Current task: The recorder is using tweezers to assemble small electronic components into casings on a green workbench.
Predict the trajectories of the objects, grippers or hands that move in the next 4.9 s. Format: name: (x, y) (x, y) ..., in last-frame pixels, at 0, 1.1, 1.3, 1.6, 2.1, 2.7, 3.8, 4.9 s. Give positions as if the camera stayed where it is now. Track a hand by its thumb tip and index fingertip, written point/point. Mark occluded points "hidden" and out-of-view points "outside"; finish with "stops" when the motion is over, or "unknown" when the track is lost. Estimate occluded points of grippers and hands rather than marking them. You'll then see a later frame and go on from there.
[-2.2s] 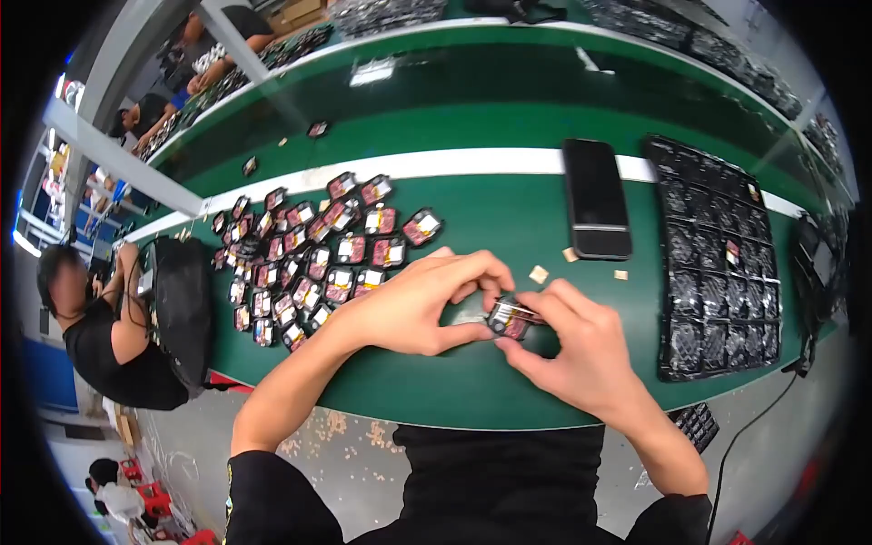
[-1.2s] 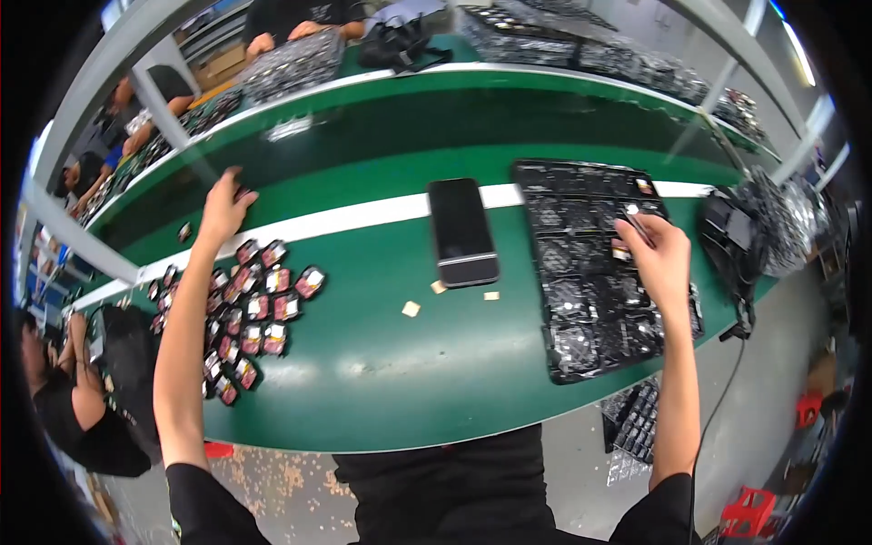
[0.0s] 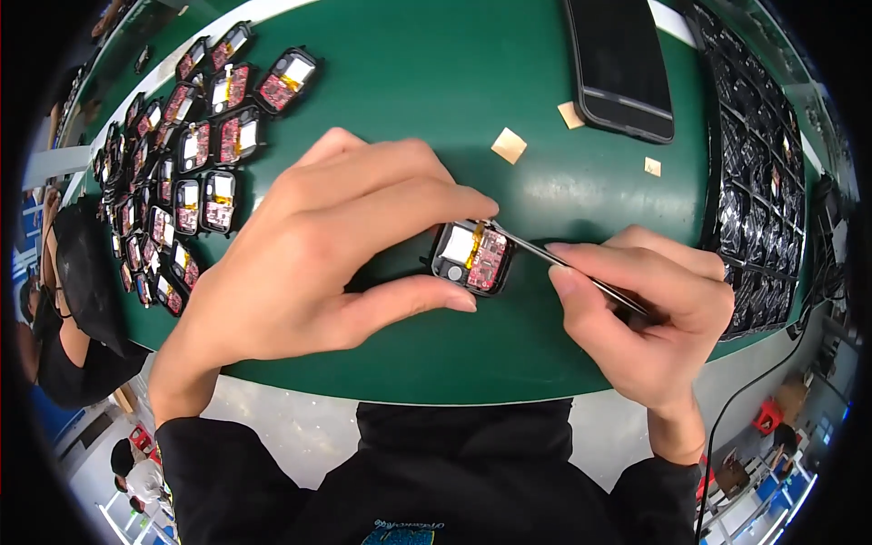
metal tweezers: (561, 266) (533, 260) (539, 268) (537, 263) (534, 264) (530, 267) (527, 285) (739, 230)
black casing with red circuit board: (471, 256) (459, 259) (458, 261) (457, 258) (459, 260) (453, 263) (446, 267) (726, 220)
left hand: (444, 311)/(475, 209) (425, 327)/(446, 209) (426, 332)/(446, 211) (425, 328)/(445, 208) (434, 331)/(449, 212) (430, 334)/(438, 220) (427, 336)/(446, 225) outside
right hand: (564, 276)/(564, 254) (555, 277)/(549, 244) (558, 284)/(549, 254) (554, 279)/(545, 250) (551, 283)/(543, 256) (547, 282)/(534, 259) (550, 293)/(541, 269) (705, 237)/(737, 209)

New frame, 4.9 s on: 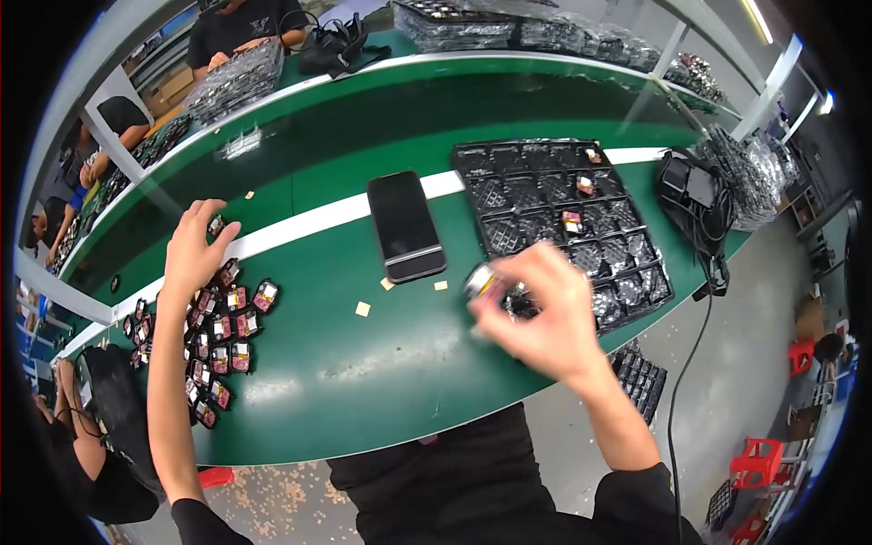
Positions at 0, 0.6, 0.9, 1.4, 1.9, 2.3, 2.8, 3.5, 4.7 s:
metal tweezers: (507, 282) (592, 210) (434, 328) (419, 337) (419, 344) (414, 363) (413, 362) (407, 367) (409, 370)
black casing with red circuit board: (484, 285) (574, 234) (604, 216) stops
black casing with red circuit board: (215, 225) (341, 323) (369, 351) (369, 351) (375, 368) (372, 372) (370, 370) (368, 376) (369, 377)
left hand: (231, 225)/(221, 206) (341, 346)/(354, 291) (369, 387)/(368, 310) (370, 408)/(369, 333) (366, 402)/(370, 345) (367, 411)/(365, 350) (369, 412)/(364, 346) (361, 421)/(360, 354) (367, 418)/(361, 360)
right hand: (487, 300)/(494, 273) (586, 223)/(584, 211) (436, 345)/(425, 321) (421, 348)/(413, 330) (427, 354)/(414, 336) (420, 368)/(408, 357) (423, 366)/(407, 353) (421, 372)/(404, 358) (423, 376)/(406, 361)

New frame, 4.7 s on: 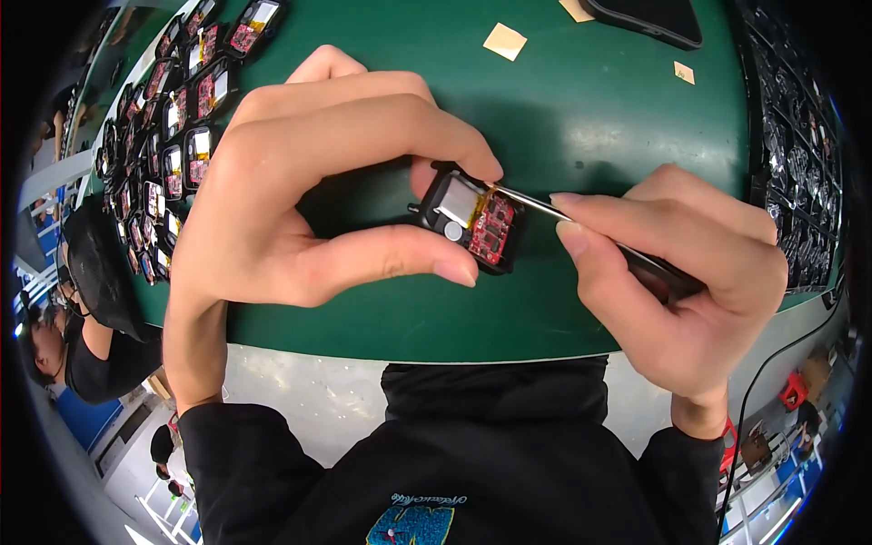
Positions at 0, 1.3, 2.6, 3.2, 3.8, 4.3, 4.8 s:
metal tweezers: (565, 218) (572, 214) (571, 212) (533, 215) hidden hidden (597, 164)
black casing with red circuit board: (471, 217) (472, 203) (497, 202) (489, 224) hidden hidden hidden
black casing with red circuit board: hidden hidden (150, 31) (150, 31) outside (411, 97) (474, 145)
left hand: (445, 308)/(453, 166) (456, 273)/(479, 166) (491, 259)/(508, 175) (393, 260)/(454, 129) (180, 0)/outside (426, 143)/(501, 39) (455, 210)/(484, 55)
right hand: (586, 238)/(572, 200) (577, 227)/(574, 201) (530, 256)/(544, 178) (498, 264)/(529, 202) (829, 149)/(833, 153) unknown

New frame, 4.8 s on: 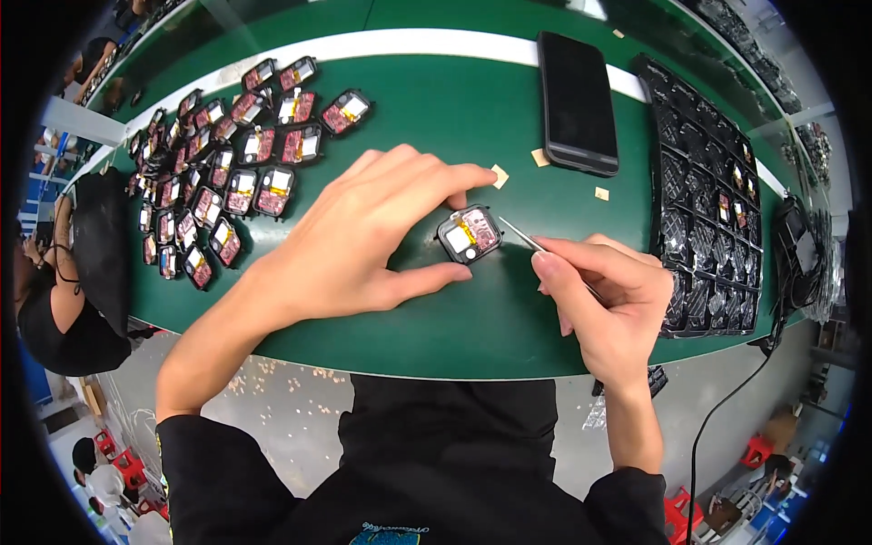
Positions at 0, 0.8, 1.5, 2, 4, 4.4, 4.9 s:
metal tweezers: (540, 251) (525, 269) (520, 265) (519, 272) (521, 248) (530, 279) (744, 161)
black casing with red circuit board: (469, 234) (468, 261) (469, 256) (459, 265) (464, 258) (501, 271) (737, 155)
black casing with red circuit board: (346, 112) (346, 112) (346, 112) (346, 112) (346, 112) (389, 137) (442, 172)
left hand: (448, 276)/(486, 182) (442, 305)/(468, 227) (445, 305)/(466, 219) (430, 320)/(450, 229) (440, 296)/(480, 232) (363, 179)/(396, 127) (423, 195)/(464, 157)
right hand: (539, 263)/(536, 241) (529, 281)/(525, 261) (529, 278)/(524, 246) (528, 287)/(521, 262) (512, 273)/(527, 244) (503, 296)/(526, 246) (730, 152)/(736, 164)

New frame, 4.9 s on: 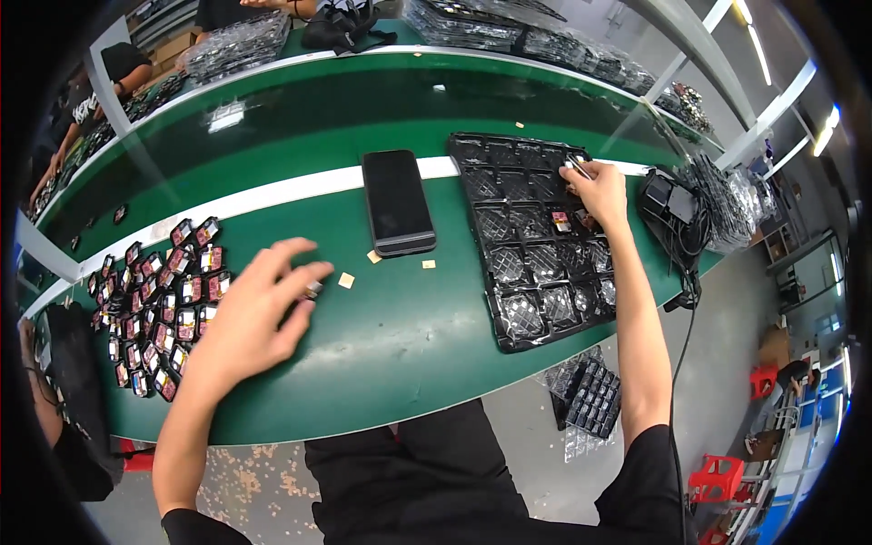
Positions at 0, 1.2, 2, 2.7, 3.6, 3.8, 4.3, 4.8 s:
metal tweezers: (580, 170) (377, 337) (374, 338) (375, 345) (363, 349) (403, 337) (620, 233) (493, 266)
black casing with red circuit board: (570, 169) hidden hidden hidden (554, 158) stops
black casing with red circuit board: (309, 289) (340, 345) (334, 346) (334, 352) (339, 354) (375, 339) (610, 229) (605, 217)
black casing with red circuit board: hidden hidden hidden hidden (158, 195) (158, 195) (169, 182) (312, 332)
left hand: (304, 308)/(322, 274) (329, 376)/(339, 321) (325, 381)/(326, 323) (327, 387)/(330, 334) (304, 363)/(341, 306) (279, 300)/(295, 263) (175, 189)/(177, 173) (330, 360)/(353, 299)
right hand: (563, 170)/(577, 176) (383, 341)/(378, 333) (390, 343)/(373, 326) (389, 351)/(373, 338) (346, 373)/(347, 330) (383, 358)/(390, 315) (606, 229)/(621, 232) (497, 279)/(486, 262)

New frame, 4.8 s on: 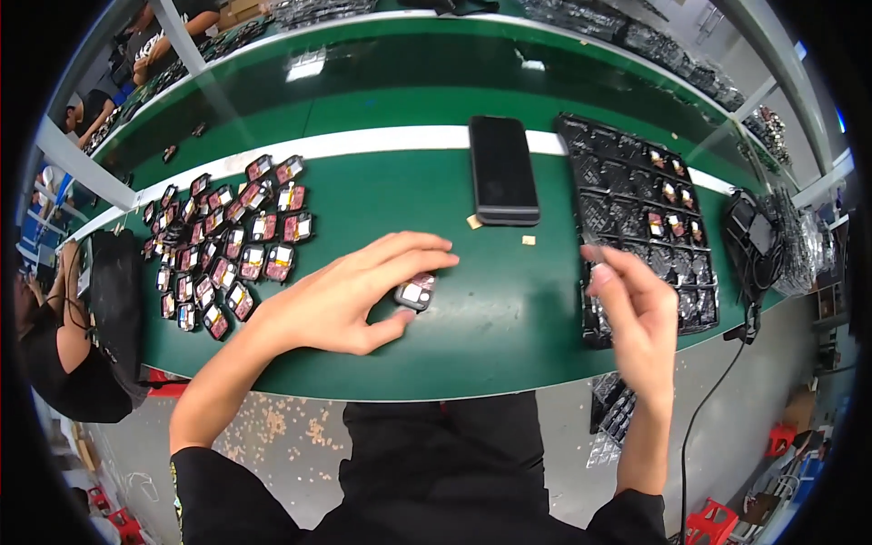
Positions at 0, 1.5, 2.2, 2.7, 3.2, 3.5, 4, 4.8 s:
metal tweezers: (597, 258) (472, 307) (468, 311) (465, 315) (464, 317) (456, 298) (507, 300) (685, 255)
black casing with red circuit board: (416, 290) (423, 293) (420, 296) (421, 300) (416, 300) (408, 290) (512, 298) hidden
black casing with red circuit board: hidden hidden hidden hidden hidden hidden (272, 98) (440, 252)
left hand: (410, 321)/(450, 262) (411, 340)/(428, 276) (406, 346)/(422, 283) (407, 351)/(420, 290) (404, 348)/(419, 291) (401, 343)/(440, 270) (339, 194)/(355, 166) (409, 272)/(446, 214)
right hand: (599, 272)/(590, 252) (476, 315)/(471, 301) (478, 321)/(469, 303) (476, 324)/(466, 309) (475, 324)/(468, 309) (456, 316)/(462, 288) (484, 330)/(509, 289) (680, 263)/(675, 254)

